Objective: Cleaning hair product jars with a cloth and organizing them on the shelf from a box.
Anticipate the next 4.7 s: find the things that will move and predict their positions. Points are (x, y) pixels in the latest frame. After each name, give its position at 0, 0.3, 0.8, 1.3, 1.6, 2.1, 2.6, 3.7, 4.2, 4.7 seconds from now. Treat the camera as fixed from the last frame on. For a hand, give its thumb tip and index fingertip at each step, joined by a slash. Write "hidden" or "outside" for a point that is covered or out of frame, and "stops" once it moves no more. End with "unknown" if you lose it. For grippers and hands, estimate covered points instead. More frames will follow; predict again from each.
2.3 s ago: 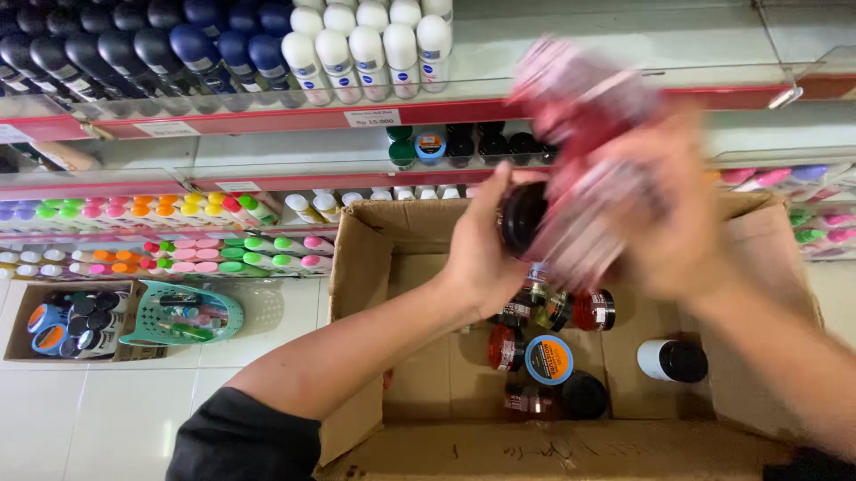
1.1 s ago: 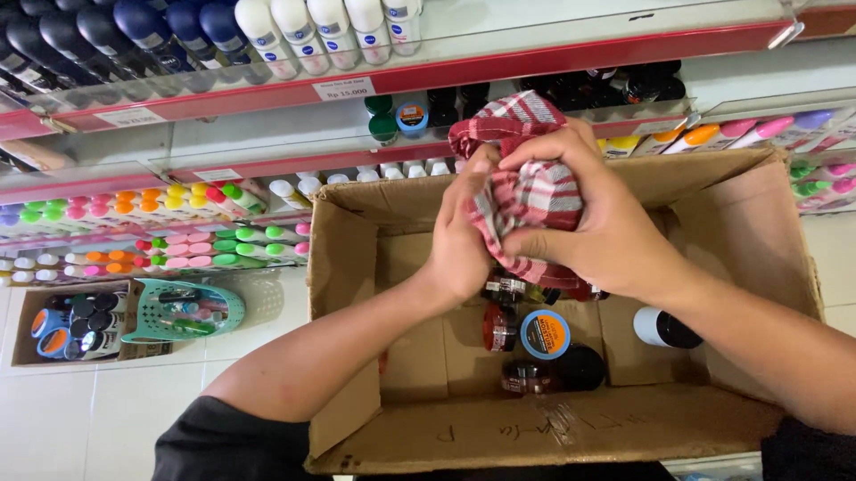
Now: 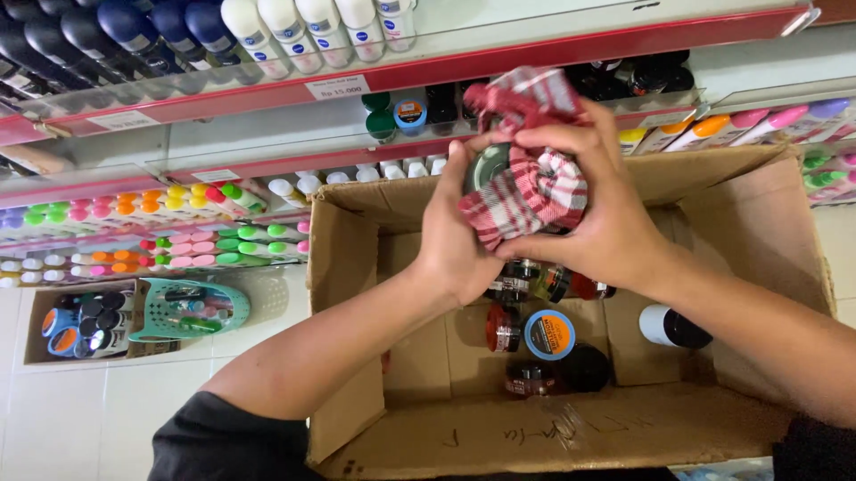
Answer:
red and white plaid cloth: (532, 167) (552, 126) (552, 133) (484, 149) (553, 169) (568, 149) (586, 152) (536, 198) (549, 213) (555, 179)
red jar with black lid: (492, 171) (521, 190) (541, 209) (539, 229) (537, 242) (494, 193) (561, 224) (490, 171) (518, 180) (519, 170)
left hand: (453, 148)/(504, 141) (493, 173)/(524, 160) (504, 164)/(533, 153) (455, 169)/(499, 151) (536, 230)/(535, 186) (460, 146)/(509, 117) (582, 274)/(551, 151) (448, 139)/(521, 119) (473, 154)/(530, 121) (488, 153)/(520, 118)
right hand: (503, 260)/(524, 147) (542, 216)/(558, 141) (554, 177)/(548, 140) (474, 265)/(460, 219) (531, 239)/(554, 165) (508, 254)/(488, 193) (585, 156)/(540, 154) (531, 231)/(553, 76) (522, 219)/(533, 101) (524, 199)/(534, 133)

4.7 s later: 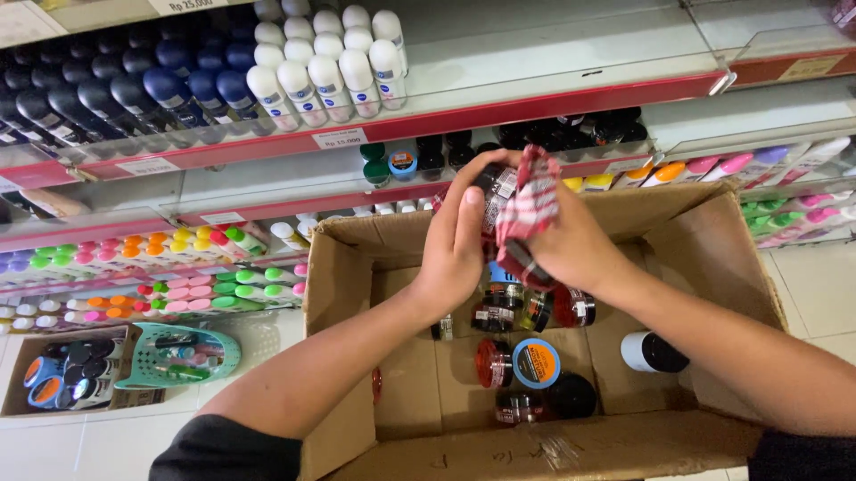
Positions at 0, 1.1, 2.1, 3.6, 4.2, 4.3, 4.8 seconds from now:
red and white plaid cloth: (530, 207) (527, 239) (557, 192) (519, 244) (535, 214) (559, 193) (521, 202)
red jar with black lid: (498, 198) (479, 216) (502, 231) (481, 221) (481, 219) (482, 222) (473, 234)
left hand: (470, 184)/(497, 156) (463, 189)/(486, 176) (484, 189)/(524, 180) (445, 173)/(491, 185) (445, 184)/(462, 194) (499, 213)/(470, 201) (438, 179)/(480, 194)
right hand: (505, 225)/(510, 169) (524, 247)/(513, 172) (534, 206)/(527, 192) (512, 258)/(497, 182) (518, 225)/(520, 177) (530, 214)/(542, 163) (504, 228)/(502, 187)

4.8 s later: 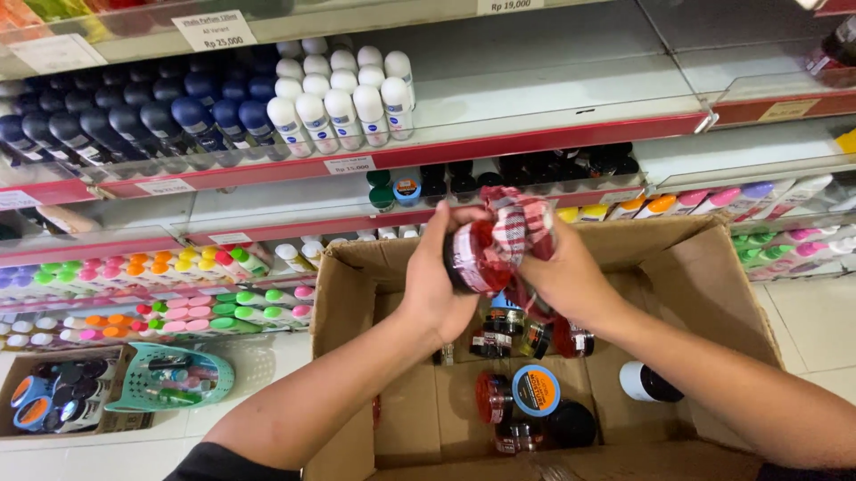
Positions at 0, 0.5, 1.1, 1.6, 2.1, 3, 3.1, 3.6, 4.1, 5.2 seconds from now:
red and white plaid cloth: (519, 230) (481, 301) (458, 399) stops
red jar with black lid: (475, 258) (430, 190) (491, 209) (630, 147) (690, 76) (674, 104) (673, 104) (676, 106) (678, 108) (699, 106)
left hand: (443, 205)/(482, 219) (363, 169)/(415, 168) (463, 194)/(484, 166) (602, 155)/(595, 108) (658, 86)/(656, 44) (642, 109)/(647, 84) (641, 110)/(645, 85) (642, 112)/(647, 88) (642, 113)/(647, 87) (655, 149)/(679, 81)
right hand: (504, 252)/(503, 214) (475, 311)/(475, 257) (525, 251)/(520, 177) (654, 167)/(645, 128) (698, 97)/(719, 60) (709, 105)/(686, 89) (709, 106)/(685, 90) (709, 115)/(689, 94) (720, 118)/(686, 93) (738, 108)/(711, 90)

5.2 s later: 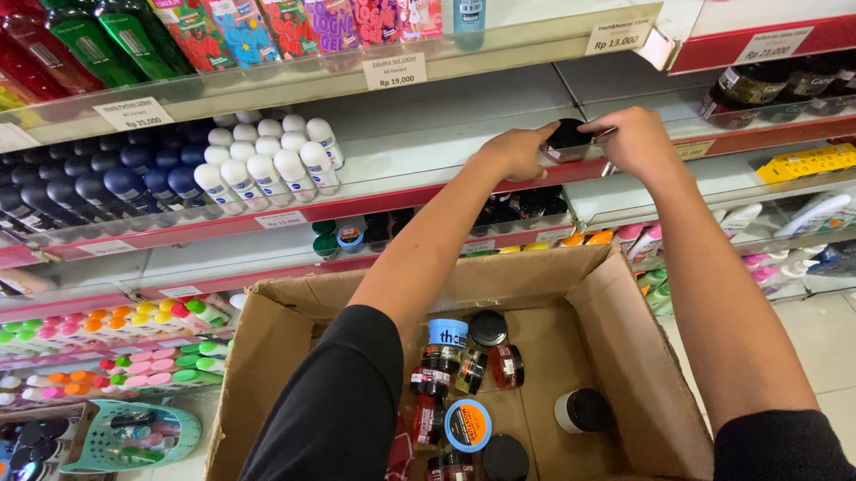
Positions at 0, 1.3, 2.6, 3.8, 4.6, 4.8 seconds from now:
red and white plaid cloth: (400, 454) (400, 454) (400, 454) (400, 454) (369, 342) (354, 348)
red jar with black lid: (507, 366) (507, 366) (474, 371) (312, 285) (358, 305) (357, 296)
left hand: (544, 181)/(557, 120) (480, 247)/(495, 228) (439, 372)/(441, 372) (232, 267)/(289, 276) (289, 277)/(319, 273) (301, 277)/(323, 285)
right hand: (608, 140)/(583, 126) (544, 209)/(505, 192) (471, 395)/(470, 342) (347, 355)/(336, 331) (324, 317)/(326, 290) (305, 363)/(294, 343)

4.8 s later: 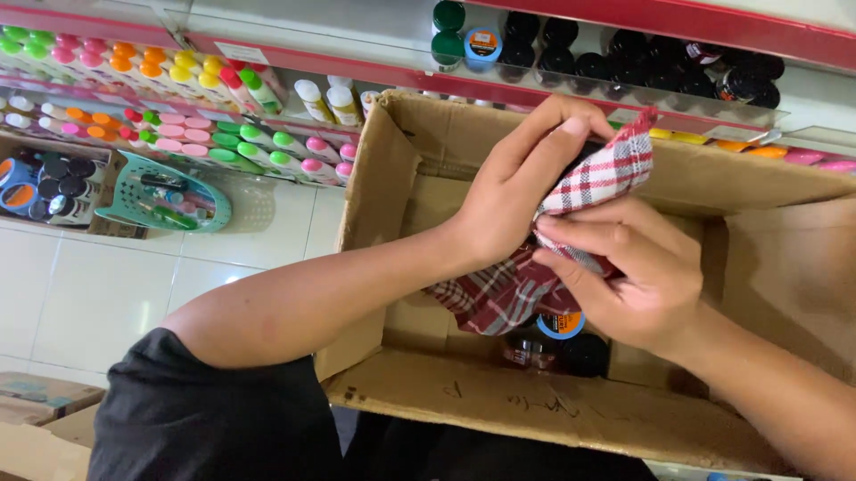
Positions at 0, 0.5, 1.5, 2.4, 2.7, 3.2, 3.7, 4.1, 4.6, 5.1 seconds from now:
red and white plaid cloth: (555, 234) (614, 219) (544, 266) (544, 272) (565, 262) (529, 271) (544, 241) (533, 261) (544, 254) (518, 262)
red jar with black lid: (575, 167) (584, 187) (570, 150) (555, 162) (566, 196) (556, 168) (559, 177) (561, 184) (575, 163) (569, 129)
left hand: (572, 124)/(596, 146) (586, 137)/(610, 152) (557, 117)/(579, 117) (514, 96)/(574, 119) (541, 120)/(593, 145) (536, 122)/(570, 138) (546, 120)/(621, 152) (552, 131)/(554, 155) (585, 133)/(571, 122) (556, 92)/(575, 115)
right hand: (542, 249)/(553, 222) (624, 171)/(649, 144) (570, 209)/(590, 178) (603, 194)/(605, 169) (609, 169)/(613, 140) (563, 216)/(554, 182) (547, 234)/(581, 162) (543, 208)/(577, 124) (573, 211)/(615, 119) (543, 238)/(550, 180)

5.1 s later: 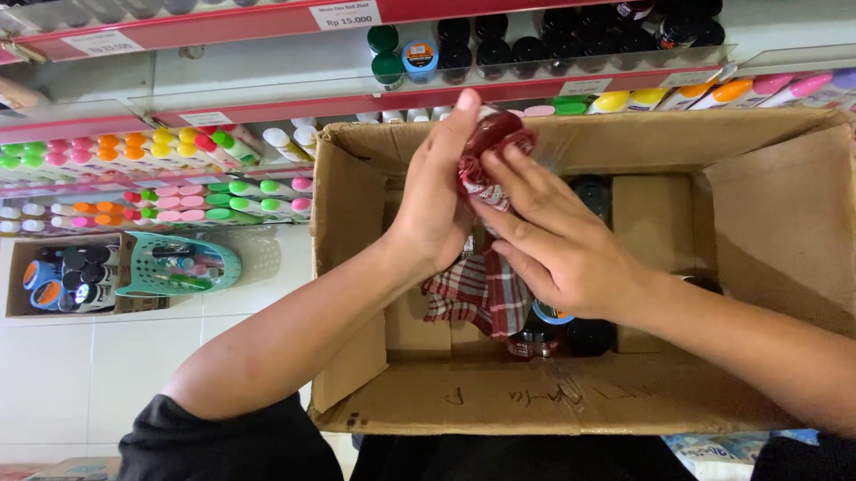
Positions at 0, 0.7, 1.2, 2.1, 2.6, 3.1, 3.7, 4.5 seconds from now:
red and white plaid cloth: (484, 267) (502, 214) (502, 243) (520, 257) (519, 262) (523, 237) (497, 279) (516, 255)
red jar with black lid: (492, 138) (491, 157) (490, 170) (512, 190) (508, 190) (520, 193) (525, 203) (536, 172)
left hand: (471, 107)/(503, 119) (512, 196)/(540, 173) (457, 125)/(499, 128) (500, 151)/(517, 149) (491, 145)/(520, 142) (505, 126)/(555, 150) (483, 146)/(510, 162) (511, 146)/(525, 149)
right hand: (497, 242)/(482, 191) (502, 247)/(493, 138) (491, 213)/(529, 93) (552, 196)/(547, 177) (546, 212)/(546, 189) (526, 195)/(541, 143) (509, 230)/(525, 151) (525, 211)/(541, 135)

